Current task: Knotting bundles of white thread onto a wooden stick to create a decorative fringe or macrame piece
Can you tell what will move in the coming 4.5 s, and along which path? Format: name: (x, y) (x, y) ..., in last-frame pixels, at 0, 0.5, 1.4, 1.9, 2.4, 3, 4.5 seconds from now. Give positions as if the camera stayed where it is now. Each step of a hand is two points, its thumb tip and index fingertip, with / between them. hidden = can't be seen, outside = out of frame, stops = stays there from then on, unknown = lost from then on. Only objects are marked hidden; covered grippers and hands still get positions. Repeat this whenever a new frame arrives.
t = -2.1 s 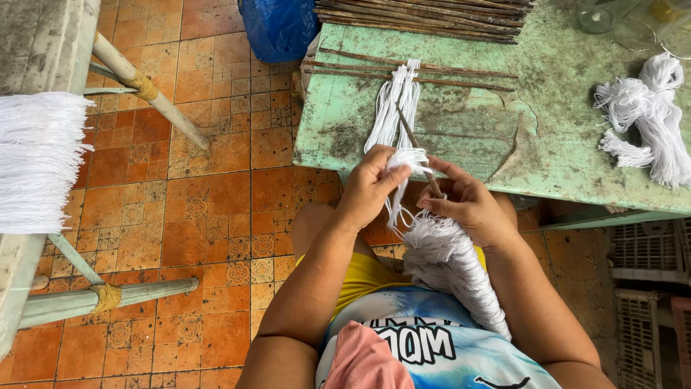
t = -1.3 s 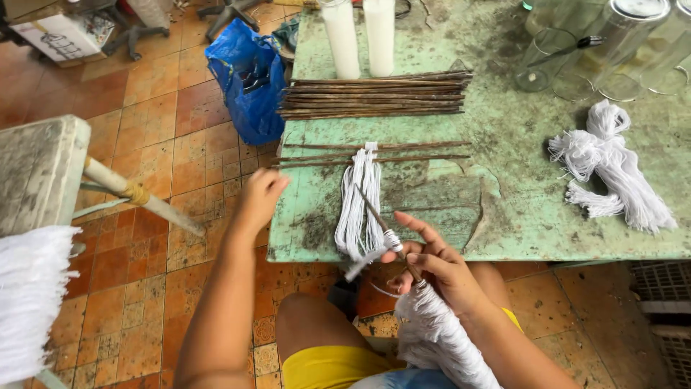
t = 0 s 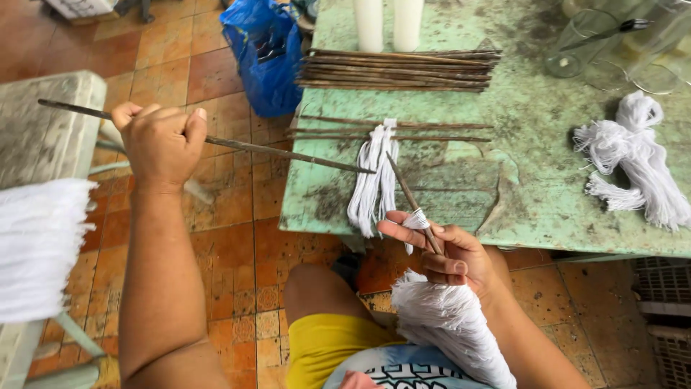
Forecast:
wooden stick loaded with white threads: (445, 294) (431, 328) (421, 327) (484, 290) (492, 286) (483, 266) (466, 264)
thin dark wooden stick: (207, 138) (208, 190) (276, 181) (320, 176) (392, 127) stops
thin brown wooden stick: hidden hidden hidden (402, 105) (402, 105) (408, 71) hidden
small white thread bundle: (413, 227) (370, 268) (367, 251) (255, 226) (361, 180) stops
left hand: (200, 113)/(189, 142) (190, 147)/(175, 188) (356, 258)/(365, 244) (236, 214)/(257, 188) (356, 132)/(373, 123) (393, 91)/(408, 86) (405, 119)/(402, 109)
right hand: (440, 235)/(393, 214) (421, 258)/(369, 244) (439, 227)/(371, 245) (501, 225)/(472, 211) (512, 223)/(483, 209) (495, 211)/(468, 202) (463, 216)/(454, 230)

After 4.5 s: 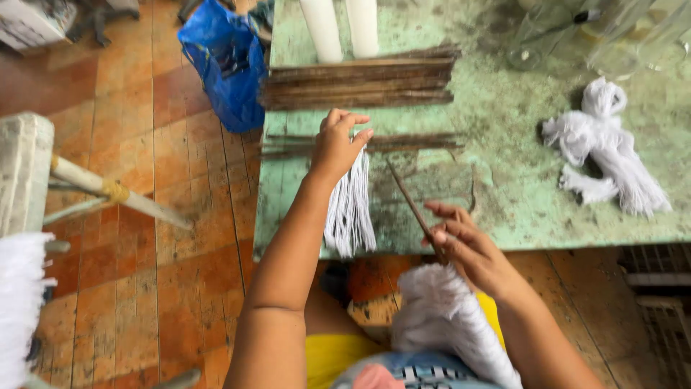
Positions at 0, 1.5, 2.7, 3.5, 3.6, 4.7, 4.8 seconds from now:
wooden stick loaded with white threads: (445, 286) (425, 344) stops
small white thread bundle: hidden (369, 317) (365, 302) (375, 291) stops
left hand: (370, 132)/(366, 122) (372, 282)/(378, 284) (357, 272)/(364, 276) (371, 278)/(373, 285) (369, 276)/(372, 284) (368, 276)/(371, 286) (372, 283)/(375, 292)
right hand: (435, 236)/(429, 250) (395, 309)/(394, 283) (396, 303)/(391, 271) (401, 302)/(396, 267) (400, 302)/(395, 267) (394, 308)/(387, 279) (394, 308)/(387, 281)

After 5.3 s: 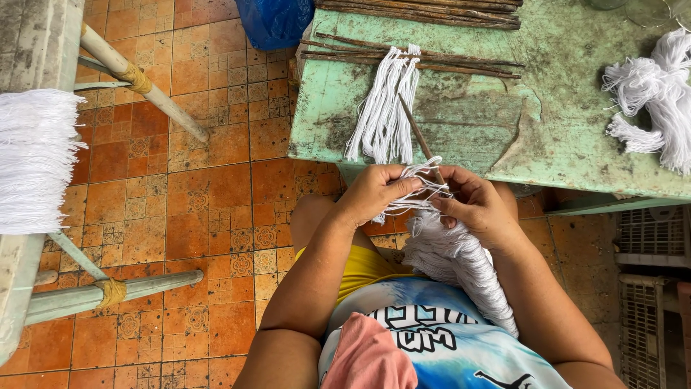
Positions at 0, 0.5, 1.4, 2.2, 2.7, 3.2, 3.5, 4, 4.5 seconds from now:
left hand: (418, 184)/(419, 187) (419, 183)/(420, 193) (402, 164)/(417, 179) (410, 163)/(421, 181) (413, 164)/(414, 181) (420, 185)/(419, 188) (420, 189)/(418, 194) (419, 192)/(418, 195) (410, 174)/(411, 184)

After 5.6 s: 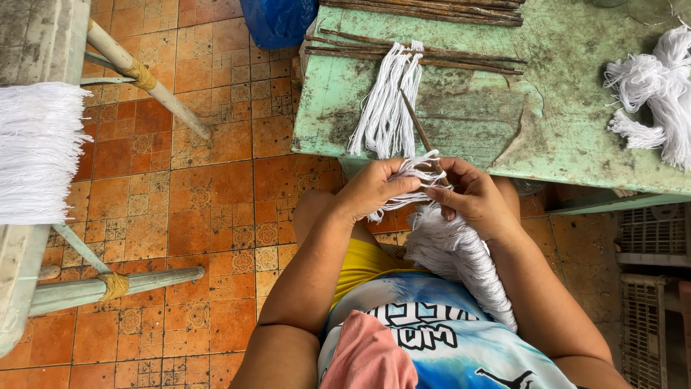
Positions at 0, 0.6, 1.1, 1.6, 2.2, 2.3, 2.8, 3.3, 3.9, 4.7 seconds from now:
small white thread bundle: (412, 177) (410, 173) (413, 175) (416, 176) (418, 175) (418, 172) (415, 169) (414, 170) (415, 177) (398, 166)
left hand: (419, 184)/(420, 181) (411, 165)/(410, 170) (422, 186)/(422, 183) (426, 191)/(421, 191) (429, 193)/(428, 192) (426, 177)/(428, 180) (424, 178)/(419, 182) (431, 188)/(426, 181) (438, 190)/(436, 185) (368, 171)/(359, 192)
right hand: (426, 192)/(428, 169) (431, 190)/(430, 166) (429, 193)/(431, 169) (429, 193)/(432, 167) (435, 186)/(435, 166) (440, 178)/(437, 164) (442, 181)/(436, 161) (444, 186)/(435, 160) (445, 184)/(435, 166) (453, 187)/(447, 160)

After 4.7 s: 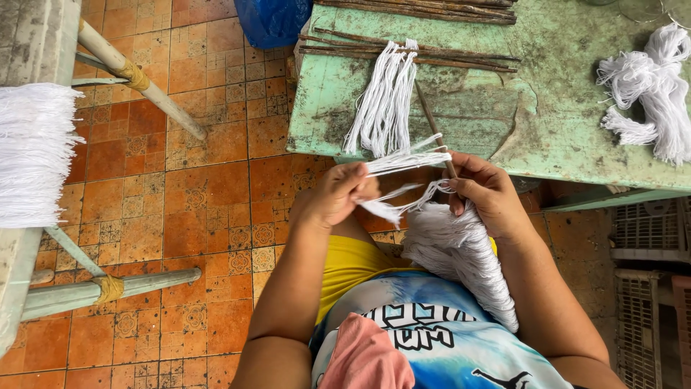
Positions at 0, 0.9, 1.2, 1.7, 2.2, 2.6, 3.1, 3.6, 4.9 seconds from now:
wooden stick loaded with white threads: (458, 225) (456, 226) (452, 226) (448, 231) (439, 223) (477, 202) (484, 184) (479, 196) (456, 227)
long brown wooden stick: hidden hidden hidden hidden hidden hidden (416, 17) outside (413, 150)
small white thread bundle: (394, 165) (426, 166) (416, 165) (413, 178) (416, 168) (421, 112) (436, 123) (444, 126) (415, 163)
left hand: (364, 171)/(356, 192) (426, 207)/(425, 199) (417, 198)/(419, 198) (396, 162)/(398, 167) (430, 158)/(447, 147) (392, 63)/(388, 66) (401, 27)/(399, 20) outside (320, 138)/(345, 136)
right hand: (450, 186)/(443, 159) (451, 183)/(440, 157) (434, 201)/(431, 155) (426, 206)/(432, 143) (411, 186)/(419, 186) (466, 157)/(458, 112) (481, 134)/(460, 116) (480, 144)/(440, 121) (448, 151)/(414, 140)

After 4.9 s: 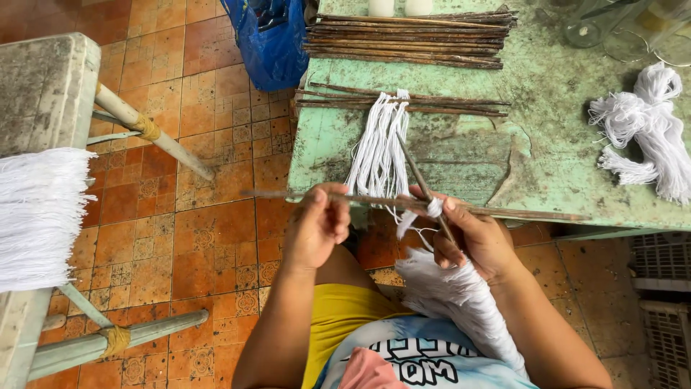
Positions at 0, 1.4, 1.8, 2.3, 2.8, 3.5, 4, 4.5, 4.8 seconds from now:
wooden stick loaded with white threads: (460, 279) (461, 276) (461, 263) (462, 262) (465, 262) (461, 265) stops
long brown wooden stick: (410, 204) (400, 98) stops
small white thread bundle: (415, 214) (396, 144) stops
left hand: (319, 192)/(344, 187) (342, 75)/(345, 87) (429, 245)/(438, 230) (437, 243)/(436, 239) (433, 229)/(433, 235) (417, 208)/(423, 214) (436, 242)/(432, 245) (420, 218)/(422, 227) (431, 232)/(429, 240)
right hand: (446, 201)/(412, 188) (442, 261)/(426, 245) (448, 229)/(445, 220) (451, 217)/(441, 216) (439, 239)/(440, 215) (454, 246)/(444, 202) (447, 254)/(438, 203) (450, 241)/(439, 196) (453, 244)/(440, 195)

